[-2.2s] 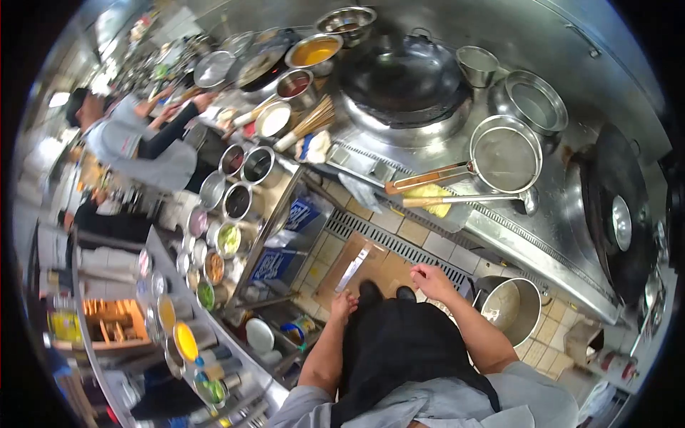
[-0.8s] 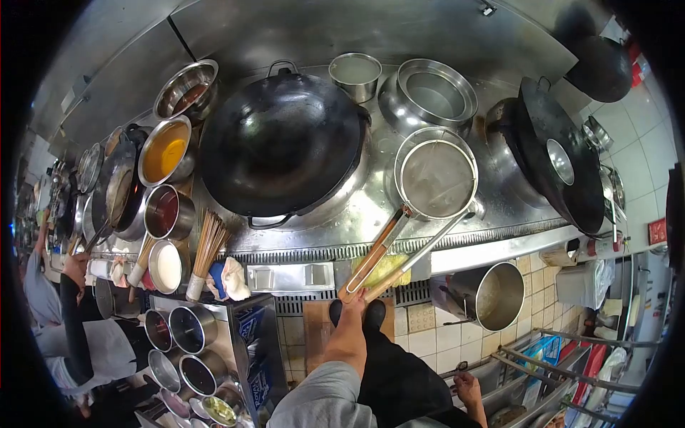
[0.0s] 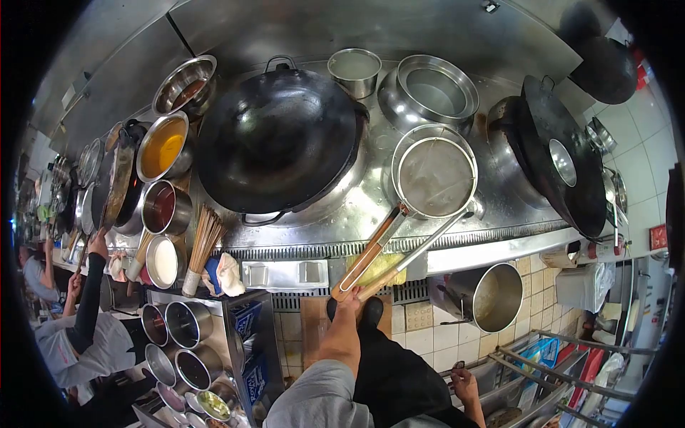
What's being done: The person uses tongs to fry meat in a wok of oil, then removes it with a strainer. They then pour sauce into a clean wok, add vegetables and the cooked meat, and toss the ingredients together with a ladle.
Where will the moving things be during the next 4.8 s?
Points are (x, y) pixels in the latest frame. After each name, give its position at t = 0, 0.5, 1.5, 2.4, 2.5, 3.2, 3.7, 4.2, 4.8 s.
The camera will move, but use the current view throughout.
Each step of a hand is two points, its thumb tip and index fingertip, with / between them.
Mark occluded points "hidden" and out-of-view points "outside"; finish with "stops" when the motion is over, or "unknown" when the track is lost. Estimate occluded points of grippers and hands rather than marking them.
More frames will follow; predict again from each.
long steel ladle with wooden grip: (422, 248) (422, 248) (465, 245) (224, 152) (190, 163) (163, 163) (246, 157) (262, 130) (177, 159)
black two-handled wok: (277, 141) (277, 141) (277, 141) (269, 140) (269, 142) (280, 139) (265, 139) stops
left hand: (349, 282)/(350, 280) (346, 282)/(349, 278) (371, 297)/(366, 301) (287, 222)/(281, 217) (286, 219)/(292, 214) (310, 221)/(308, 213) (281, 232)/(271, 230) (275, 228)/(270, 227) (291, 238)/(292, 219)
right hand: (453, 374)/(452, 374) (439, 355)/(440, 354) (431, 287)/(437, 285) (254, 261)/(253, 233) (203, 240)/(205, 216) (155, 207)/(155, 196) (241, 222)/(238, 203) (251, 202)/(248, 180) (180, 219)/(181, 185)

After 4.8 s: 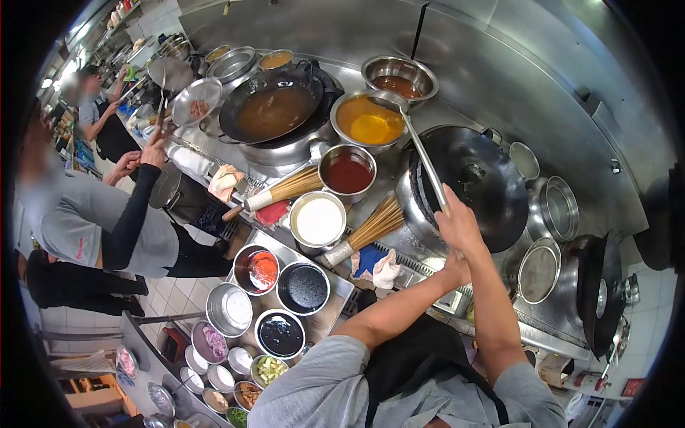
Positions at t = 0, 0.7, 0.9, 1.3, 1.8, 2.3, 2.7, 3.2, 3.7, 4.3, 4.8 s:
long steel ladle with wooden grip: (422, 155) (387, 214) (385, 215) (396, 215) (474, 225) (521, 267) (507, 247) (516, 234) (513, 230) (526, 221) (551, 195)
left hand: (477, 271)/(478, 258) (478, 258)/(474, 258) (478, 258)/(475, 258) (479, 260)/(476, 257) (481, 262)/(474, 260) (481, 259)/(475, 257) (481, 260)/(475, 258) (479, 259)/(475, 258) (480, 259)/(475, 257) (479, 259)/(475, 258) (437, 331)/(434, 326)
right hand: (438, 216)/(445, 190) (405, 268)/(407, 241) (408, 257)/(402, 244) (429, 252)/(417, 243) (499, 279)/(485, 261) (525, 314)/(521, 298) (507, 292)/(506, 277) (515, 281)/(516, 265) (517, 281)/(512, 264) (514, 290)/(530, 266) (543, 228)/(548, 215)

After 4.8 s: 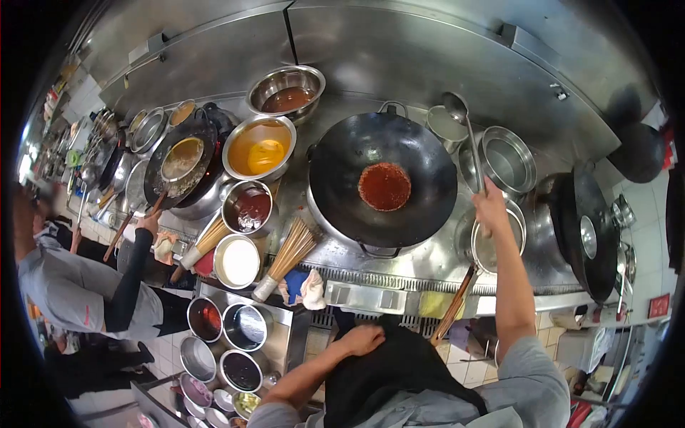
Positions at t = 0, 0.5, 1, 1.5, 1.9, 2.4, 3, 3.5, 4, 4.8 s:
long steel ladle with wooden grip: (474, 155) (480, 126) (342, 135) (283, 183) (385, 199) (423, 228) (427, 241) stops
left hand: (384, 339)/(382, 333) (407, 327)/(408, 319) (405, 327)/(402, 313) (388, 337)/(390, 329) (337, 344)/(335, 342) (349, 414)/(350, 414) outside outside outside outside
right hand: (474, 196)/(480, 179) (497, 165)/(497, 145) (384, 198)/(381, 165) (302, 226)/(304, 200) (406, 272)/(412, 237) (454, 283)/(452, 255) (261, 419)/(255, 414) (249, 407)/(243, 402) (248, 411)/(246, 407) (246, 415)/(243, 409)

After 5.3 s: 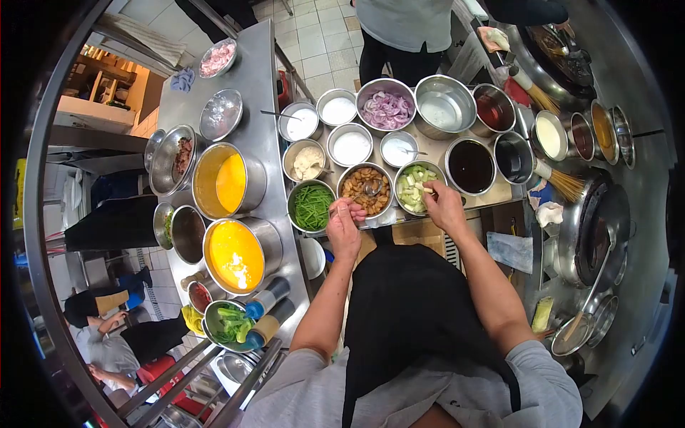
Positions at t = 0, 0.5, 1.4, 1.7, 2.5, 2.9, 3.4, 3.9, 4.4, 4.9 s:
metal spoon: (361, 194) (360, 194) (368, 198) (449, 204) (611, 255) (624, 241) (407, 237) (364, 204) (366, 194) (366, 194)
pinch of chopped scallion pieces: (426, 189) (423, 188) (432, 175) (543, 234) (598, 248) stops
left hand: (341, 202)/(351, 200) (331, 204)/(343, 202) (334, 207)/(348, 205) (423, 207)/(435, 208) (617, 261)/(613, 257) (624, 256)/(625, 250) (409, 269)/(409, 254) (368, 232)/(371, 236) (324, 389)/(324, 384) (293, 410)/(293, 406)
right hand: (428, 194)/(427, 185) (424, 191)/(424, 184) (433, 182)/(433, 172) (562, 242)/(564, 233) (593, 303)/(597, 297) (515, 283)/(512, 281) (495, 276)/(492, 276) (505, 275)/(501, 278) (507, 278)/(503, 281) (506, 286)/(506, 283)

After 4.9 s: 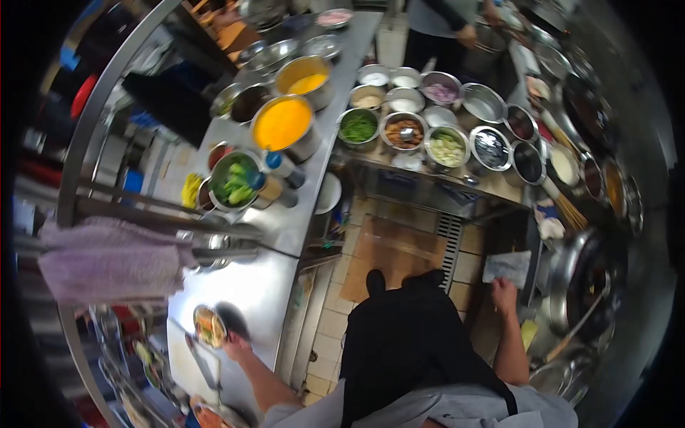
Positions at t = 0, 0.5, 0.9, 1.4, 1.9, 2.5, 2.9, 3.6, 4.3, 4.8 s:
long steel ladle with wooden grip: (584, 318) (592, 310) (586, 319) (578, 338) (585, 330) (591, 321) (597, 307) (593, 313) (597, 356) (596, 369)
small steel bowl: (211, 326) (259, 302) (523, 210) (622, 278) (627, 279) (643, 271) (648, 255) (635, 233) (484, 178) (303, 325)
left hand: (221, 335)/(223, 331) (265, 330)/(269, 328) (501, 224)/(500, 218) (618, 259)/(615, 253) (621, 271)/(621, 267) (633, 261)/(633, 257) (637, 245)/(635, 239) (624, 217)/(621, 215) (468, 184)/(468, 185) (323, 300)/(324, 300)
right hand: (497, 281)/(497, 282) (577, 319)/(584, 327) (567, 341)/(570, 342) (556, 347)/(557, 348) (566, 329)/(564, 331) (576, 319)/(576, 323) (579, 315)/(580, 321) (578, 321)/(579, 327) (590, 359)/(589, 360) (557, 391)/(555, 391)

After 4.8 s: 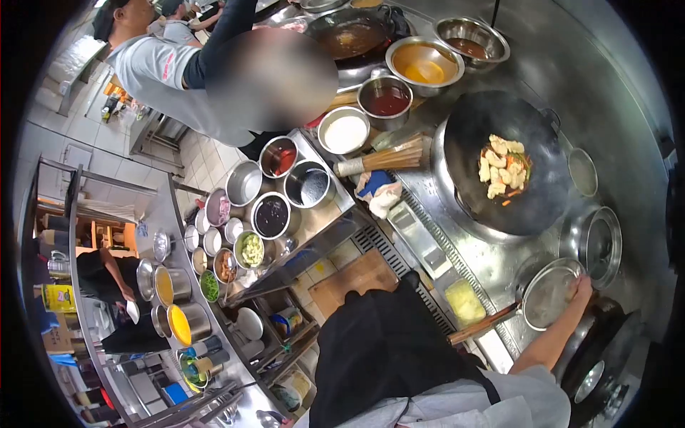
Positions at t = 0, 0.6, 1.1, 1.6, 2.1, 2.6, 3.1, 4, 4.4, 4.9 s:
long steel ladle with wooden grip: (603, 221) (617, 233) (662, 249) (650, 329) (652, 304) (648, 316) (564, 244) (357, 148) (349, 154) (355, 162)
white cloth: (385, 199) (385, 199) (390, 199) (389, 197) (388, 195) (387, 195) (383, 196) (349, 168) stops
left hand: (276, 399)/(277, 398) (274, 345)/(274, 344) (377, 216)/(375, 186) (387, 215)/(394, 179) (388, 212)/(390, 185) (390, 211)/(389, 186) (388, 201)/(385, 189) (343, 158)/(328, 151) stops
right hand: (581, 276)/(578, 278) (621, 247)/(619, 249) (650, 254)/(648, 256) (626, 340)/(632, 335) (640, 304)/(636, 310) (619, 323)/(627, 322) (526, 288)/(539, 281) (372, 187)/(376, 165) (363, 195)/(367, 174) (371, 205)/(376, 184)

